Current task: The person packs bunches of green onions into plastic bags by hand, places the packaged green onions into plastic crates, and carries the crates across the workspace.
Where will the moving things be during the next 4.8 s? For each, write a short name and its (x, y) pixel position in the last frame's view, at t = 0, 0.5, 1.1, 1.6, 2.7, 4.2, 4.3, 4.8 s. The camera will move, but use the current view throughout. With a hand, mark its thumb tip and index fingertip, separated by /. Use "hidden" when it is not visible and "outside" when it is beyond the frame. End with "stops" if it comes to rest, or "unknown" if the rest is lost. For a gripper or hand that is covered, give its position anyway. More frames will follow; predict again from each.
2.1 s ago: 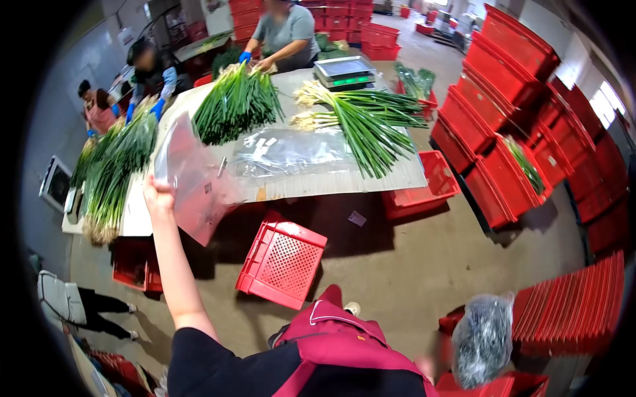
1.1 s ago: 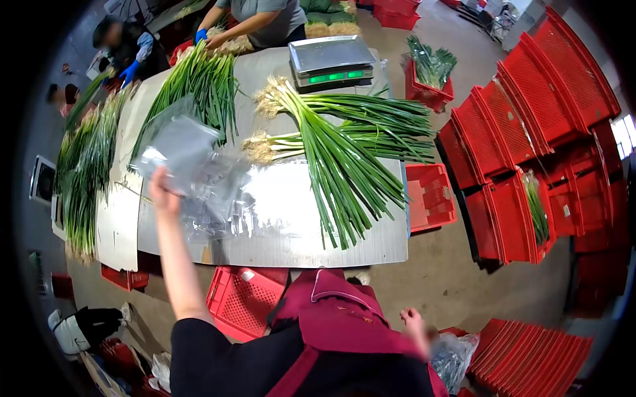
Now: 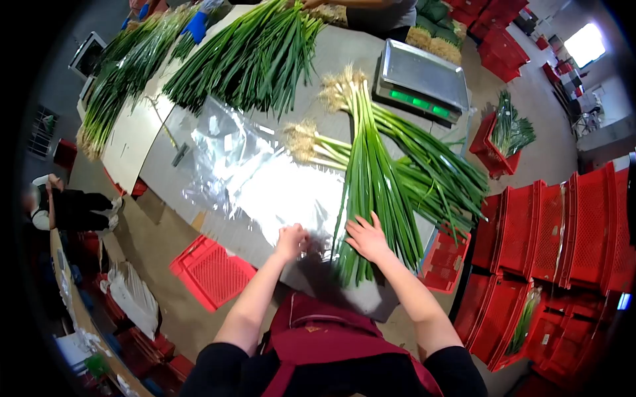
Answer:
bunch of green onions: (370, 179) (366, 165) (394, 224) (374, 260) (377, 268) (326, 299) (301, 312) (295, 332)
clear plastic bag: hidden hidden hidden (281, 205) (305, 216) (260, 259) (245, 271) (240, 335)
left hand: (308, 247)/(307, 240) (305, 237)/(303, 234) (301, 222)/(302, 221) (294, 231)/(301, 214) (335, 252)/(336, 247) (334, 356)/(325, 356) (328, 368)/(293, 350) (238, 361)/(243, 352)
right hand: (349, 240)/(350, 227) (338, 133)/(372, 112) (380, 246)/(364, 227) (366, 287)/(357, 264) (376, 291)/(382, 263) (297, 344)/(287, 301) (262, 343)/(259, 329) (267, 366)/(278, 365)

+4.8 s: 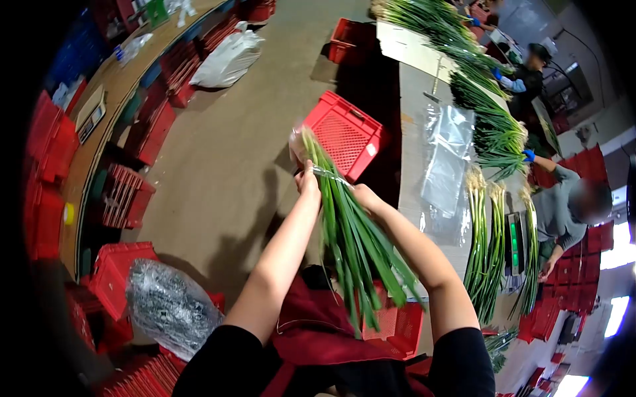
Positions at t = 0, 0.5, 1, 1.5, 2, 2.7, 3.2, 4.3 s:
bunch of green onions: (348, 218) (298, 232) (291, 263) (273, 269) (240, 248) (305, 207) (334, 173) (334, 173)
clear plastic bag: (316, 164) (298, 262) (296, 255) (275, 248) (232, 258) (314, 227) (322, 191) (322, 191)
left hand: (310, 159)/(309, 167) (274, 234)/(277, 238) (299, 243)/(292, 254) (270, 251)/(263, 261) (218, 240)/(222, 247) (280, 219)/(286, 225) (273, 233)/(269, 227) (437, 214)/(443, 201)
right hand: (345, 189)/(342, 201) (314, 237)/(317, 249) (341, 294)/(348, 290) (384, 277)/(406, 274) (377, 281)/(404, 274) (377, 287)/(405, 273) (379, 289)/(405, 275) (473, 222)/(484, 212)

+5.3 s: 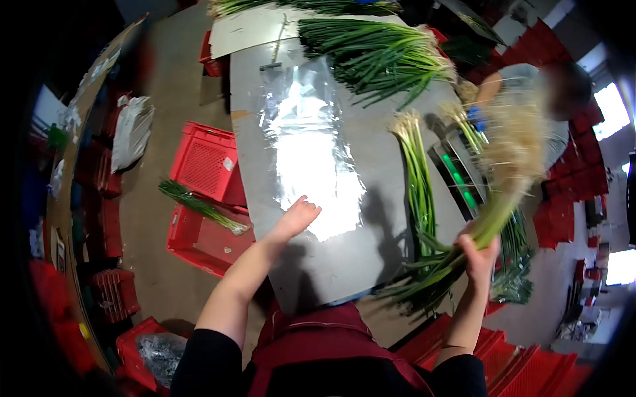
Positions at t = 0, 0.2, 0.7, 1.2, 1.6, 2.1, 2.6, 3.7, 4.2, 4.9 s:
bunch of green onions: (482, 233) (519, 312) (470, 284) (372, 287) (384, 285) (363, 288) (378, 284) (357, 270) (360, 249) (229, 227)
clear plastic bag: hidden hidden hidden hidden (317, 193) (312, 194) (332, 190) (327, 187) (318, 187) (175, 170)
left hand: (311, 215)/(312, 215) (312, 216)/(311, 218) (320, 238)/(316, 235) (323, 245)/(318, 241) (320, 237)/(320, 235) (331, 239)/(331, 231) (317, 244)/(333, 220) (317, 241)/(313, 239) (342, 276)/(342, 277) (272, 254)/(269, 228)
right hand: (464, 238)/(474, 223) (552, 312)/(579, 280) (444, 323)/(459, 297) (366, 302)/(373, 281) (379, 297)/(387, 282) (357, 303)/(354, 282) (361, 284)/(366, 263) (349, 273)/(369, 237) (349, 259)/(360, 225) (232, 237)/(223, 196)

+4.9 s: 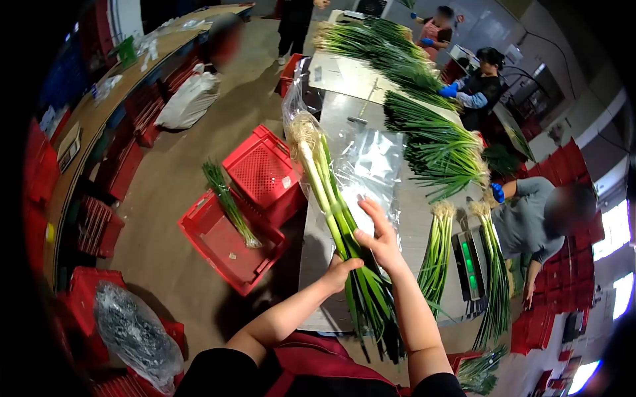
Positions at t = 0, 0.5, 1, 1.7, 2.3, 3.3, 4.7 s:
bunch of green onions: (343, 228) (302, 234) (301, 275) (230, 211) stops
bunch of green onions: (436, 258) (436, 258) (436, 258) (436, 258) (429, 270) (373, 337) (378, 303)
clear plastic bag: (316, 164) (264, 191) (288, 264) (242, 232) stops
clear plastic bag: hidden hidden hidden hidden hidden (350, 246) (364, 238)
left hand: (361, 261)/(360, 243) (267, 218)/(280, 215) (249, 249)/(248, 253) (173, 186)/(175, 186) (358, 258)/(366, 246) (354, 283)/(352, 280) (356, 264)/(353, 254)
right hand: (354, 235)/(361, 203) (314, 272)/(313, 233) (274, 246)/(280, 258) (283, 202)/(272, 201) (430, 240)/(454, 236) (374, 341)/(374, 324) (378, 317)/(375, 291)

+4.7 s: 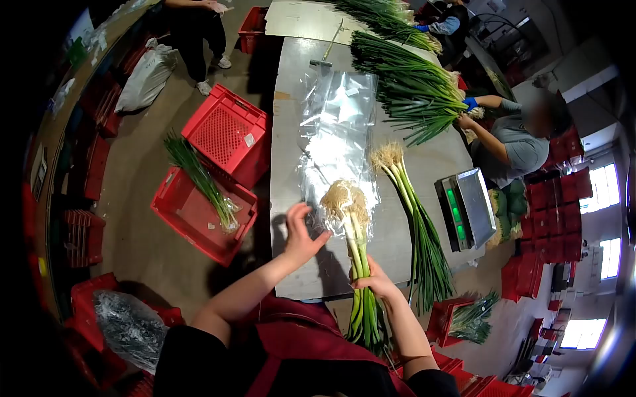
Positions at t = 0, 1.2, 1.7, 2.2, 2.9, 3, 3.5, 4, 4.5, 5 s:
bunch of green onions: (360, 263) (277, 174) (251, 200) (258, 275) (206, 185) stops
bunch of green onions: (417, 220) (417, 220) (417, 220) (417, 220) (417, 220) (417, 220) (413, 217) (399, 264) (372, 291) (385, 293)
clear plastic bag: (340, 189) (245, 120) (267, 228) (257, 259) (221, 205) stops
clear plastic bag: hidden hidden hidden hidden hidden hidden hidden (335, 184) (339, 201) (333, 205)
left hand: (325, 229)/(320, 218) (243, 187)/(244, 177) (204, 226)/(208, 235) (212, 272)/(216, 277) (284, 234)/(284, 232) (317, 230)/(317, 224) (327, 232)/(326, 232) (327, 226)/(325, 227) (340, 250)/(329, 246) (322, 236)/(320, 233)
right hand: (358, 287)/(352, 256) (287, 266)/(277, 227) (228, 211)/(243, 223) (226, 263)/(238, 271) (338, 244)/(336, 242) (367, 238)/(368, 235) (398, 205)/(409, 190) (397, 256)/(398, 248) (371, 300)/(368, 286) (384, 299)/(384, 289)

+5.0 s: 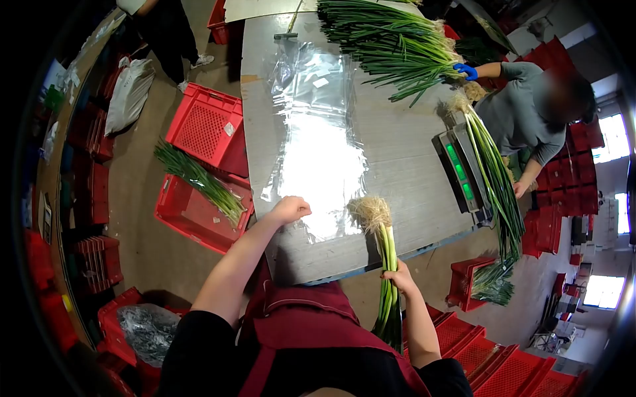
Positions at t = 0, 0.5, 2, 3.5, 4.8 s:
bunch of green onions: (388, 268) (366, 264) (342, 252) (331, 179) (207, 231)
clear plastic bag: (316, 181) (317, 175) (300, 187) (278, 138) (218, 255)
left hand: (308, 216)/(307, 213) (318, 201)/(325, 195) (289, 204)/(291, 190) (357, 248)/(348, 246) (193, 241)/(196, 239)
right hand: (384, 276)/(385, 264) (365, 272)/(364, 255) (349, 267)/(338, 243) (336, 197)/(360, 132) (226, 233)/(236, 237)

